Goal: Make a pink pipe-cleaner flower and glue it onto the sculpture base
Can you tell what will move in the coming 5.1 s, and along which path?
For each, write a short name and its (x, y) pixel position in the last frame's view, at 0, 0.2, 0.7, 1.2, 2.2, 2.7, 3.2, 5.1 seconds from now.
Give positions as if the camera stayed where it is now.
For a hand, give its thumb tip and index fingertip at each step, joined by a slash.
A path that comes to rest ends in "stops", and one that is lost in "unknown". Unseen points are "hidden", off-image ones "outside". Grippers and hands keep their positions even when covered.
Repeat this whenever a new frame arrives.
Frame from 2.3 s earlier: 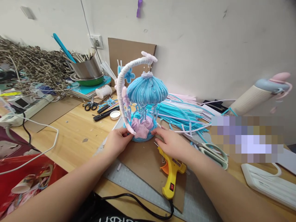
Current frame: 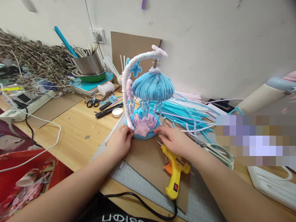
left hand: (131, 133)/(132, 136) (130, 133)/(131, 137) (131, 132)/(134, 133) (132, 133)/(132, 134) (133, 135)/(134, 136) (137, 137)/(138, 138) (128, 132)/(129, 136) unknown
right hand: (162, 135)/(153, 133) (162, 135)/(153, 133) (161, 135)/(153, 133) (162, 135)/(153, 133) (161, 135)/(153, 134) (161, 136)/(153, 134) (161, 136)/(153, 134) (157, 121)/(152, 113)

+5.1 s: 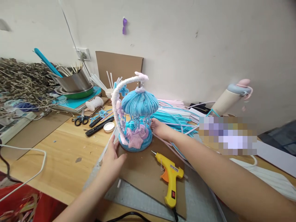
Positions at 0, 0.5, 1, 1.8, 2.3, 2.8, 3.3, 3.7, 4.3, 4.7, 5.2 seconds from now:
right hand: (149, 131)/(144, 125) (157, 138)/(153, 134) unknown

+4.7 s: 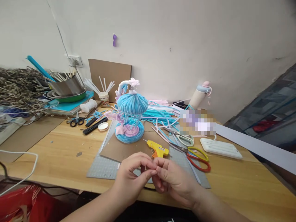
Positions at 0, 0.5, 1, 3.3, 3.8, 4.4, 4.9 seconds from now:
left hand: (155, 168)/(155, 171) (164, 182)/(166, 188) (144, 177)/(142, 182) unknown
right hand: (153, 166)/(155, 173) (165, 180)/(167, 183) (175, 142)/(177, 148) (168, 125)/(173, 127) (187, 138)/(193, 140) (181, 115)/(193, 121) (156, 110)/(155, 107)

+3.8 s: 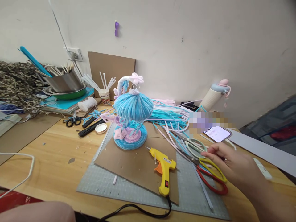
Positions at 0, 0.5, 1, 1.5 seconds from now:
right hand: (203, 153)/(209, 155) (195, 123)/(210, 131) (161, 111)/(161, 108) (163, 105)/(164, 104)

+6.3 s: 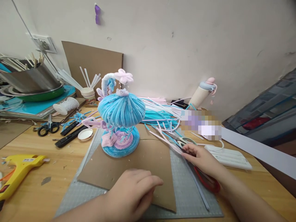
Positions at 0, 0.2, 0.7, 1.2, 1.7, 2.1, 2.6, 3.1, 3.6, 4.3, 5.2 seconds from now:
long pink pipe cleaner: (183, 155) (183, 156) (184, 168) (180, 186) (160, 198) (170, 187) (164, 192) (186, 198) stops
bent pink pipe cleaner: hidden hidden hidden (182, 166) (162, 136) (178, 177) (174, 156) (166, 195) outside outside (193, 207)
pink pipe cleaner: hidden hidden hidden hidden hidden hidden hidden hidden hidden (173, 147) (184, 187)
left hand: (152, 188)/(163, 186) (151, 184)/(163, 181) (172, 172)/(177, 164) (163, 164)/(166, 168) (157, 159)/(166, 158) (157, 165)/(167, 159) (154, 164)/(164, 162) (147, 155)/(153, 156) (167, 160)/(162, 168) (167, 167)/(159, 175) (164, 157)/(158, 162)
right hand: (181, 153)/(182, 153) (181, 157)/(180, 155) (183, 168)/(181, 168) (186, 154)/(195, 161) (166, 138)/(162, 135) (162, 131)/(159, 129) (164, 120)/(165, 124) (177, 141)/(177, 149) (166, 162)/(159, 160) (181, 145)/(178, 147) (164, 160)/(167, 160)

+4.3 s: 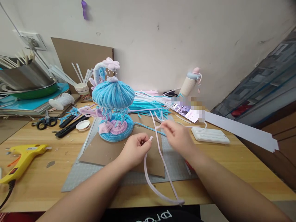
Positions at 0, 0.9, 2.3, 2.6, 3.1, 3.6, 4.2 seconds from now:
bent pink pipe cleaner: (152, 186) (172, 165) (178, 166) (174, 167) (186, 162) stops
pink pipe cleaner: (160, 127) (167, 154) (166, 148) (179, 150) (162, 140) (164, 123) (152, 138)
left hand: (154, 142)/(147, 149) (151, 133)/(147, 139) (144, 135)/(145, 137) (146, 135)/(148, 138) (140, 129)/(141, 131) (147, 136)/(145, 140) (150, 140)/(151, 144)
right hand: (166, 124)/(164, 127) (151, 135)/(155, 137) (153, 137)/(156, 137) (159, 123)/(162, 124) (156, 140)/(153, 140) (180, 114)/(176, 116) (156, 140)/(150, 141)

